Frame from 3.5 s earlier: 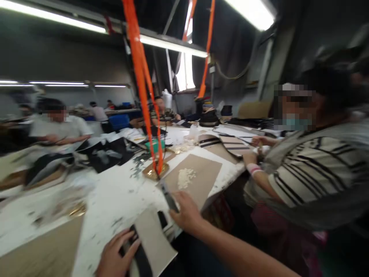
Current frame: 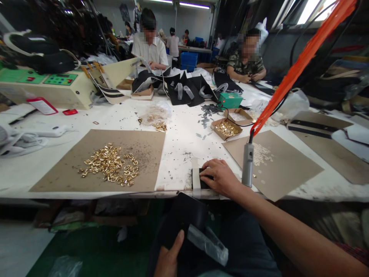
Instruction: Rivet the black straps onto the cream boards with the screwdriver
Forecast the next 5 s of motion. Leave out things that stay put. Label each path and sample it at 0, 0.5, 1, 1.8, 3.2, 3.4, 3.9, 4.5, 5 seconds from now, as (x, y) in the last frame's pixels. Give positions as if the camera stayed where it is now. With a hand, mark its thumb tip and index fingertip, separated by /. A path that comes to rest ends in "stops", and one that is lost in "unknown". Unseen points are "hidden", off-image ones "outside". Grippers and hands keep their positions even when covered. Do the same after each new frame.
cream board with black straps: (186, 229) (183, 229) (185, 232) (265, 273) (210, 215) (209, 213) (208, 212) (212, 199) (212, 193)
left hand: (179, 229)/(176, 221) (177, 228)/(174, 220) (179, 231)/(175, 221) (254, 254)/(221, 205) (200, 171)/(196, 165) (199, 171)/(196, 163) (197, 171)/(190, 156) (207, 176)/(202, 169) (208, 176)/(202, 169)
right hand: (202, 178)/(199, 178) (203, 176)/(202, 177) (214, 179)/(211, 168) (263, 233)/(247, 235) (209, 171)/(210, 176) (208, 171)/(209, 175) (207, 173)/(209, 174) (209, 170)/(211, 168) (275, 163)/(271, 160)

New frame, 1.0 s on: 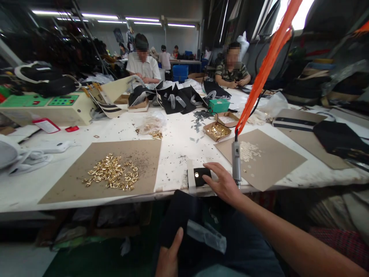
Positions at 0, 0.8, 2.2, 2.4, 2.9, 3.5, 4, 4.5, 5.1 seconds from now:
cream board with black straps: (184, 227) (244, 241) (204, 207) (203, 205) (203, 205) (206, 194) (206, 188) stops
left hand: (178, 225)/(175, 218) (233, 226)/(210, 194) (193, 170)/(190, 165) (193, 170)/(190, 163) (191, 170)/(184, 158) (200, 173)/(196, 168) stops
right hand: (205, 175)/(202, 165) (238, 208)/(228, 212) (201, 169)/(203, 174) (201, 169)/(203, 173) (200, 171)/(203, 173) (202, 168)/(203, 166) (261, 156)/(257, 154) (255, 154)/(252, 153) (255, 154)/(252, 151)

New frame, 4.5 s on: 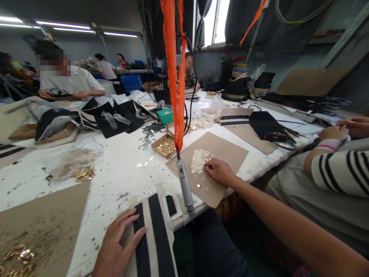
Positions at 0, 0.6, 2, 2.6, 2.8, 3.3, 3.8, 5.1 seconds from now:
silver electric screwdriver: (184, 185) (184, 185) (184, 185) (184, 185) (184, 185) (184, 187) (140, 188) (117, 206)
cream board with black straps: (151, 242) (153, 245) outside outside outside outside outside outside
small pale washer: hidden (205, 165) (142, 227) (137, 225) (139, 227) (139, 227) (139, 227) hidden
left hand: (141, 229)/(137, 219) (142, 229)/(138, 219) (142, 237)/(136, 228) (143, 237)/(136, 225) (141, 236)/(136, 224) (141, 235)/(137, 225) (143, 236)/(138, 226) (143, 235)/(138, 218)
right hand: (207, 168)/(205, 167) (207, 168)/(205, 164) (143, 228)/(146, 231) (140, 225)/(141, 226) (135, 221)/(135, 225) (178, 197)/(183, 190) (115, 205)/(130, 196) (102, 232)/(111, 230)

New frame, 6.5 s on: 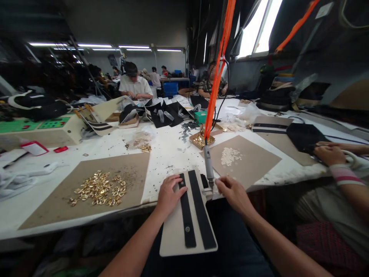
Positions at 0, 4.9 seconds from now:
right hand: (215, 180)/(215, 184) (149, 124)/(153, 129)

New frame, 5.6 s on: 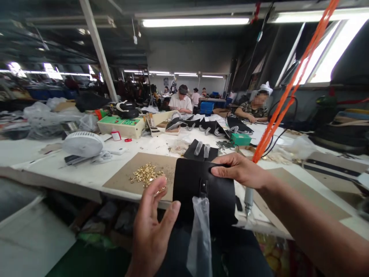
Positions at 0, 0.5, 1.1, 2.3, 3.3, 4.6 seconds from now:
cream board with black straps: (204, 192) (193, 247) (196, 234) (226, 238) (223, 240) (224, 222)
small gold metal fitting: hidden hidden (167, 182) (217, 192) (217, 193) (230, 192)
left hand: (172, 202)/(163, 182) (187, 238)/(188, 225) (187, 230)/(191, 226) (220, 237)/(222, 236) (218, 241)/(220, 239) unknown
right hand: (213, 173)/(211, 179) (180, 199)/(181, 201) (170, 183)/(170, 184) (221, 196)/(218, 195) (220, 196)/(218, 197) (222, 222)/(214, 205)

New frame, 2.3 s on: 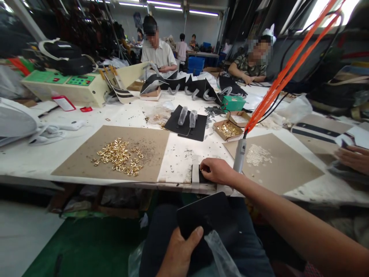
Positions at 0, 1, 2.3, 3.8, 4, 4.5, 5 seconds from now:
cream board with black straps: (209, 223) (206, 225) (208, 222) (212, 209) stops
small gold metal fitting: (201, 168) (201, 170) (217, 180) hidden hidden hidden hidden
right hand: (205, 172)/(202, 172) (204, 173)/(202, 174) (204, 225)/(194, 199) (208, 169)/(210, 174) stops

